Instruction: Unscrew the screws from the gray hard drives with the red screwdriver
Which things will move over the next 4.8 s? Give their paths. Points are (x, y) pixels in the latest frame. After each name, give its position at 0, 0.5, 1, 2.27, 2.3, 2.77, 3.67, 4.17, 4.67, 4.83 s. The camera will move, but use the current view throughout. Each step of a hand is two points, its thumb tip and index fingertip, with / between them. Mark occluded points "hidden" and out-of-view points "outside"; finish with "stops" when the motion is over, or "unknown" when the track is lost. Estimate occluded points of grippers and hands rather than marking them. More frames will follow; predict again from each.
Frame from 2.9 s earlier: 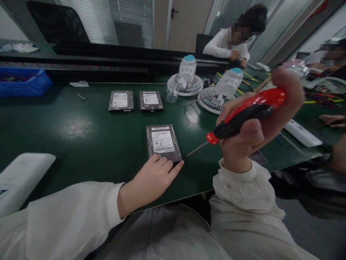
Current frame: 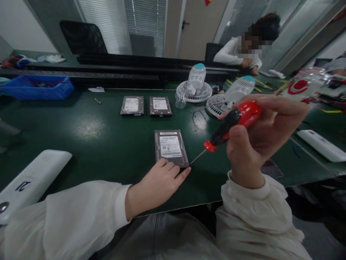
right hand: (230, 134)/(264, 103) (231, 135)/(258, 103) (241, 136)/(244, 98) (238, 139)/(249, 98) (238, 138)/(250, 97) (242, 136)/(262, 100) (243, 142)/(254, 103) (241, 134)/(263, 105) (235, 140)/(268, 103) (235, 138)/(265, 103)

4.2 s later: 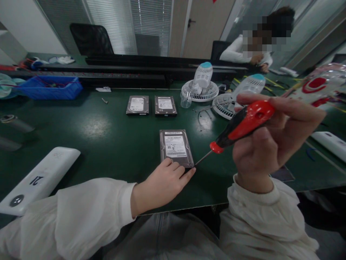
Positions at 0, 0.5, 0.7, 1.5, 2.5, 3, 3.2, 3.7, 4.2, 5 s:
red and black screwdriver: (238, 128) (239, 130) (244, 132) (242, 131) (243, 132) (238, 127) (235, 127) (237, 128) (244, 132) (240, 131)
right hand: (252, 135)/(279, 104) (245, 141)/(284, 102) (245, 139)/(280, 102) (237, 138)/(289, 98) (257, 141)/(285, 104) (261, 137)/(274, 100) (242, 136)/(267, 98) (236, 136)/(280, 93) (238, 141)/(278, 103) (240, 139)/(276, 98)

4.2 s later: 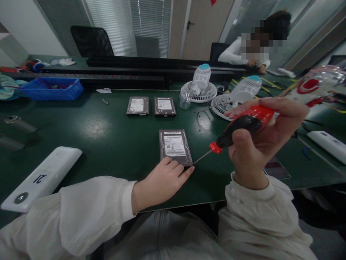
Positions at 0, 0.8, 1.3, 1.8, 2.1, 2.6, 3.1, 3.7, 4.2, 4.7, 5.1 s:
right hand: (232, 139)/(267, 103) (234, 137)/(265, 99) (230, 139)/(270, 105) (238, 139)/(277, 105) (250, 135)/(266, 104) (242, 134)/(271, 104) (239, 138)/(282, 110) (269, 134)/(264, 94) (260, 133)/(265, 92) (260, 131)/(266, 96) (254, 136)/(269, 104)

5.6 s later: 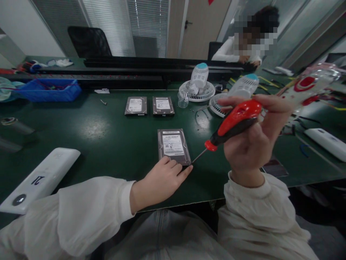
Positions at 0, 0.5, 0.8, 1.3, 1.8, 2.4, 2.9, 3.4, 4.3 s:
red and black screwdriver: (230, 127) (231, 128) (234, 128) (234, 132) (236, 133) (230, 131) (227, 131) (229, 132) hidden
left hand: (182, 175)/(191, 167) (182, 175)/(191, 167) (182, 175)/(191, 166) (182, 175)/(191, 166) (184, 175)/(191, 165) (191, 181)/(192, 167) stops
right hand: (253, 126)/(259, 100) (259, 126)/(265, 105) (259, 134)/(268, 103) (239, 138)/(267, 98) (231, 134)/(270, 101) (239, 126)/(259, 93) (255, 124)/(251, 93) (249, 134)/(255, 95) unknown

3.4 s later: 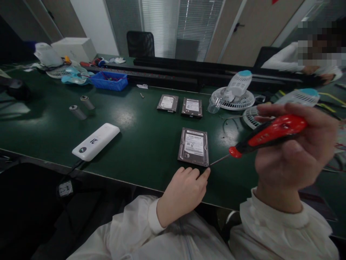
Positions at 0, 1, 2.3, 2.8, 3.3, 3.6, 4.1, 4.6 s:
red and black screwdriver: (260, 138) hidden (264, 136) (267, 137) (269, 137) (266, 136) stops

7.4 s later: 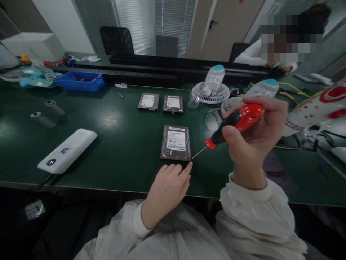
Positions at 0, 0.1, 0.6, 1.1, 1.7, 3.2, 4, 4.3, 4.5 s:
right hand: (218, 135)/(251, 98) (215, 134)/(251, 101) (236, 132)/(251, 95) (241, 133)/(256, 92) (228, 134)/(254, 97) (228, 128)/(266, 95) (239, 127)/(250, 93) (233, 127)/(257, 101) (231, 128)/(248, 98)

